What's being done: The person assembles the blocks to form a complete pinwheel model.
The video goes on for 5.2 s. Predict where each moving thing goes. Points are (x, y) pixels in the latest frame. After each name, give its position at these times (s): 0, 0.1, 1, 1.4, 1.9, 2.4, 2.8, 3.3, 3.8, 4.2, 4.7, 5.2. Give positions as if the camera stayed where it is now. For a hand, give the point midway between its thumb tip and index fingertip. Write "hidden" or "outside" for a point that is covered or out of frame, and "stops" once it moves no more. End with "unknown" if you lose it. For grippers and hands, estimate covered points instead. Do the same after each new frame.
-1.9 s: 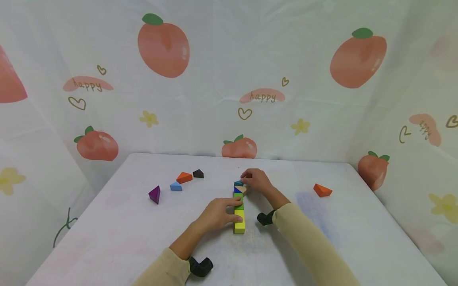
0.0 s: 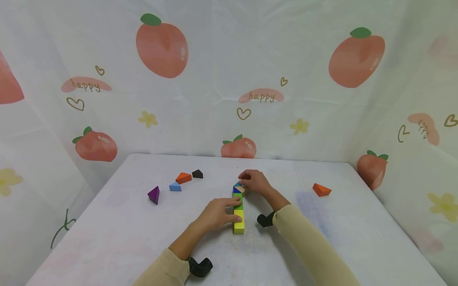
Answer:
orange triangular block: (321, 190) (321, 190) (321, 190) (321, 190) (321, 190) (319, 188) (313, 184) (298, 173) (278, 169) (262, 170) (250, 173) (249, 175)
right hand: (237, 181) (238, 180) (276, 169) (299, 174) (314, 186) (318, 192) (310, 188) (295, 177) (276, 171) (260, 172) (247, 175) (248, 173)

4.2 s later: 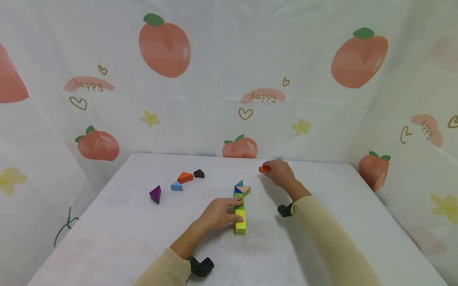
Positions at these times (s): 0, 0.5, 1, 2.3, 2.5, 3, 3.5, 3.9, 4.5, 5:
orange triangular block: (264, 170) (252, 173) (250, 175) (241, 176) (239, 177) stops
right hand: (262, 172) (249, 175) (249, 173) (241, 176) (239, 176) (237, 178) (237, 179) (237, 179) (237, 180) (241, 178)

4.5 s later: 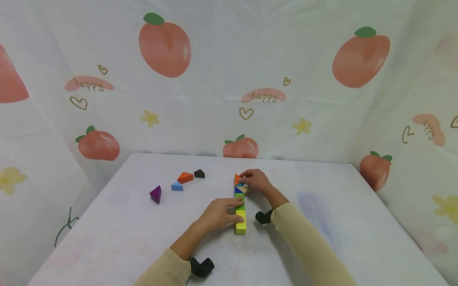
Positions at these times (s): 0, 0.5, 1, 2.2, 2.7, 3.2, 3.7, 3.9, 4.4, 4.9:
small black triangular block: (199, 173) (199, 173) (199, 173) (199, 173) (199, 173) (199, 173) (200, 173) (200, 173) (203, 173) (211, 173)
left hand: (242, 212) (242, 212) (242, 212) (233, 200) (216, 185) (204, 176) (199, 173) (199, 173) (200, 173) (208, 174)
right hand: (237, 180) (241, 178) (247, 179) (239, 205) (237, 208) stops

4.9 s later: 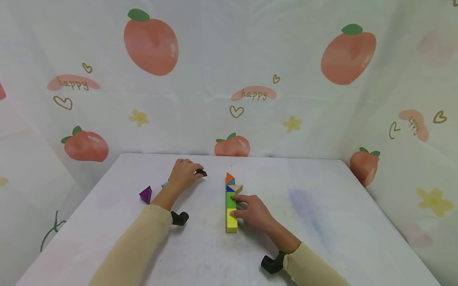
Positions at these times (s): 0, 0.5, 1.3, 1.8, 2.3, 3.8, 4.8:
small black triangular block: (202, 172) (215, 178) (219, 182) (223, 183) stops
left hand: (199, 173) (214, 180) (216, 183) (220, 182) (221, 181) (199, 172) (174, 177)

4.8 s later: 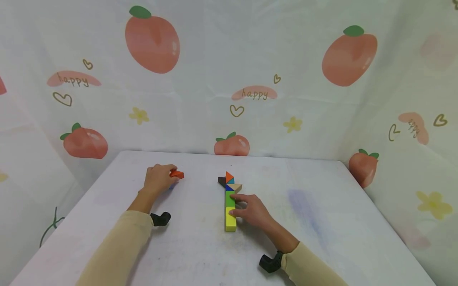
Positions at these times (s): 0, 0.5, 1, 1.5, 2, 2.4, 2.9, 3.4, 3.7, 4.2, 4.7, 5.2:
orange triangular block: (177, 175) (178, 173) (190, 170) (206, 179) (212, 183) (214, 183) stops
left hand: (174, 175) (175, 172) (188, 170) (204, 179) (212, 183) (213, 183) (216, 182) (218, 182) (218, 181) (219, 182) (218, 180) (203, 177)

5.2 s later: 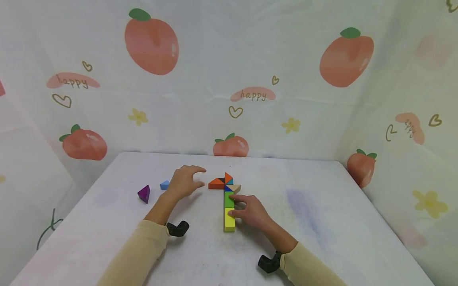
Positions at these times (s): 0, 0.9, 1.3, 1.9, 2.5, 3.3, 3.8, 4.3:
small light blue triangular block: (165, 185) (166, 185) (167, 185) (170, 184) (181, 183) (202, 184) (213, 192) (217, 195)
left hand: (202, 178) (175, 181) (166, 184) (166, 185) (177, 183) (200, 186) (211, 193) (213, 193)

